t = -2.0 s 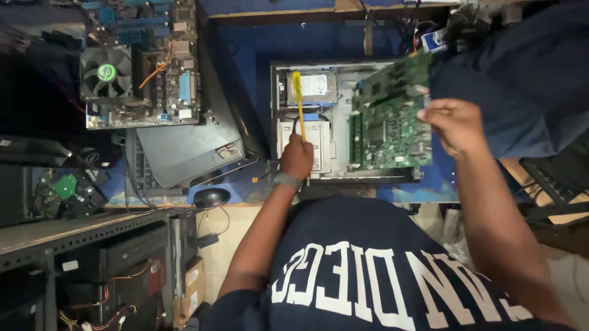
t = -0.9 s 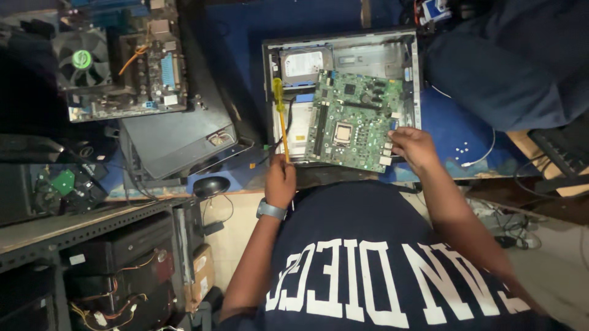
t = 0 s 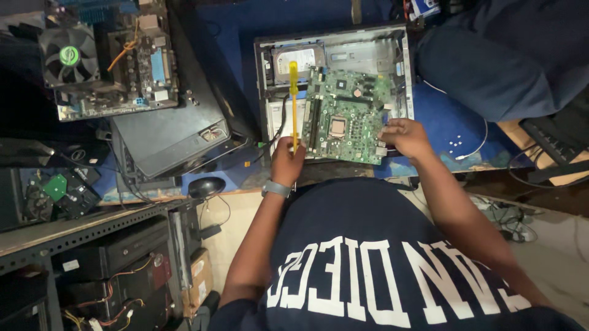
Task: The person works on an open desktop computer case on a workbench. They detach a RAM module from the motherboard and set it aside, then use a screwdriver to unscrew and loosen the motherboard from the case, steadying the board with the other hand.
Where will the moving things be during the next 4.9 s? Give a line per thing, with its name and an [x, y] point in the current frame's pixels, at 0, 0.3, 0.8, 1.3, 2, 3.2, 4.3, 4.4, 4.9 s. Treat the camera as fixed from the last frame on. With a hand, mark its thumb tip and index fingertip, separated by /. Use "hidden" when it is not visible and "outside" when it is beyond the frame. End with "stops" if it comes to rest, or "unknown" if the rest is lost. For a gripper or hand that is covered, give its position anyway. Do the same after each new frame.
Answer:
green motherboard: [349, 116] [360, 116] [366, 119] [367, 117] [366, 120] [364, 124] [366, 126] [366, 125] [362, 129]
yellow screwdriver: [294, 112] [295, 112] [301, 114] [302, 112] [317, 96] [317, 104] stops
left hand: [303, 146]/[295, 144] [310, 146]/[303, 139] [313, 152]/[306, 144] [311, 149]/[303, 146] [326, 150]/[313, 130] [330, 161]/[315, 137] [325, 163]/[316, 138] [325, 164]/[314, 139] [321, 165]/[313, 140]
right hand: [380, 135]/[385, 123] [393, 137]/[400, 125] [398, 143]/[409, 132] [401, 127]/[410, 115] [342, 96]/[350, 95] [336, 101]/[346, 103] [338, 97]/[346, 103] [337, 97]/[344, 103] [335, 101]/[341, 107]

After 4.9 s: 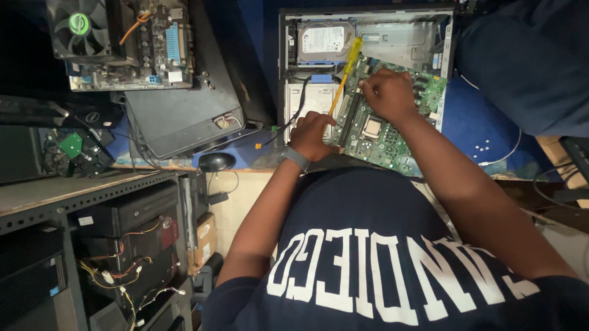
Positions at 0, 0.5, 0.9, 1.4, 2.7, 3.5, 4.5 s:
green motherboard: [388, 120] [389, 119] [389, 122] [391, 123] [392, 123] [391, 111] [371, 116]
green RAM module: [351, 120] [351, 120] [351, 120] [351, 120] [351, 120] [356, 121] [365, 152]
left hand: [339, 153]/[333, 125] [336, 151]/[336, 126] [336, 151]/[333, 129] [334, 155]/[329, 132] [348, 162]/[335, 133] [347, 153]/[338, 129] [355, 149]/[358, 141]
right hand: [363, 85]/[369, 92] [364, 84]/[370, 91] [364, 87]/[370, 93] [365, 89]/[371, 96] [370, 97]/[369, 93] [372, 115]/[359, 112] [376, 156]/[372, 151]

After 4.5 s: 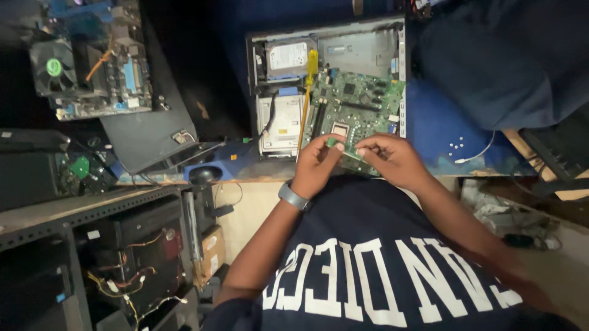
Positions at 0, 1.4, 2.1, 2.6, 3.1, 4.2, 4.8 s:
green RAM module: [348, 151] [324, 141] [334, 139] [329, 125] [330, 121] [379, 118] [409, 116]
dark blue backpack: [506, 63] [566, 25] outside outside [402, 76] stops
left hand: [341, 149]/[344, 141] [308, 143]/[310, 142] [313, 141]/[313, 138] [316, 144]/[314, 128] [321, 146]/[319, 131] [348, 137]/[348, 126] [368, 154]/[374, 133]
right hand: [362, 155]/[359, 150] [582, 84]/[584, 75] outside outside [568, 128]/outside [399, 115]/[397, 116] [405, 122]/[406, 118]

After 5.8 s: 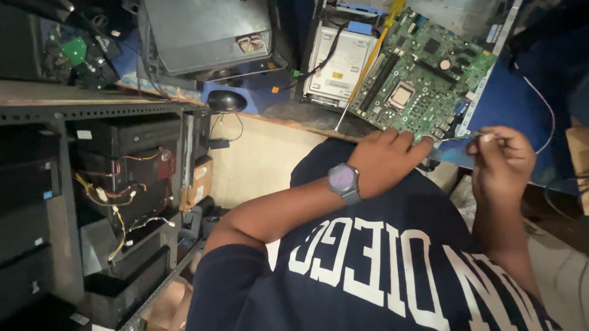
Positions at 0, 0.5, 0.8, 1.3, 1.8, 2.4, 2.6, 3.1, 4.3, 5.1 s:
green RAM module: [457, 138] [467, 139] [473, 139] [416, 86] [380, 107] [389, 113] [387, 107] [373, 78] [433, 121] [427, 132]
left hand: [412, 155]/[429, 139] [419, 151]/[438, 134] [427, 150]/[450, 132] [384, 109]/[392, 92] [354, 125]/[358, 112] [362, 128]/[366, 117] [361, 122]/[366, 109] [348, 103]/[351, 90] [393, 141]/[399, 131] [390, 149]/[394, 142]
right hand: [486, 135]/[485, 134] [492, 144]/[492, 142] [488, 144]/[490, 145] [394, 166]/[382, 165] [370, 168]/[366, 162] [368, 165]/[365, 171] [368, 165]/[366, 169] [401, 167]/[387, 165] [414, 143]/[410, 138] [447, 135]/[444, 136]

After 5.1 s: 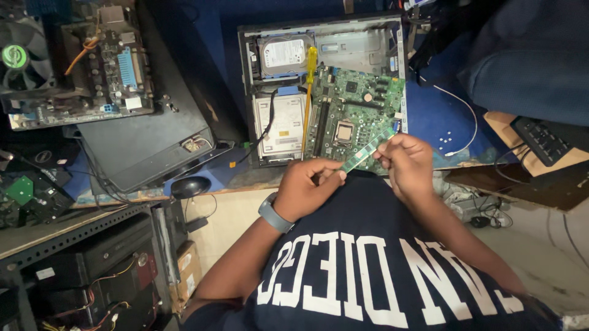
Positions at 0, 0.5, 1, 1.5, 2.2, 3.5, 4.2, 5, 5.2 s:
green RAM module: [367, 151] [368, 159] [345, 161] [339, 160] [303, 126] [367, 109] [354, 116] stops
left hand: [342, 176]/[344, 169] [332, 172]/[335, 162] [326, 162]/[327, 148] [329, 159]/[323, 144] [306, 152]/[297, 137] [354, 145]/[354, 129] [351, 144]/[347, 129] stops
right hand: [386, 147]/[383, 149] [416, 133]/[408, 133] [369, 166]/[362, 156] [354, 169]/[353, 163] [314, 129]/[314, 132] [388, 90]/[384, 93] [364, 105]/[362, 109] [352, 134]/[350, 138] [354, 134]/[351, 135]

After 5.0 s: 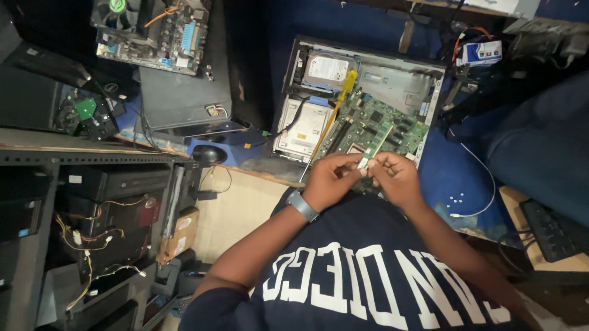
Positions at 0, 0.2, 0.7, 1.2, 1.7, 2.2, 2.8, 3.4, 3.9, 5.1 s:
green RAM module: [375, 145] [379, 144] [372, 149] [353, 145] [342, 139] [355, 147] [377, 162] [378, 176] [368, 175] [379, 183]
left hand: [363, 174]/[364, 157] [364, 172]/[365, 158] [364, 173]/[365, 167] [354, 169]/[354, 157] [345, 159]/[342, 145] [355, 170]/[355, 153] [368, 185]/[373, 170] [366, 196]/[375, 179] [356, 189]/[365, 175] [356, 194]/[368, 183]
right hand: [372, 163]/[369, 167] [374, 163]/[371, 164] [378, 166]/[376, 164] [365, 172]/[367, 172] [374, 167]/[374, 167] [367, 177]/[367, 178] [383, 173]/[382, 175] [398, 167]/[392, 168] [404, 168]/[400, 168] [404, 176]/[399, 175]

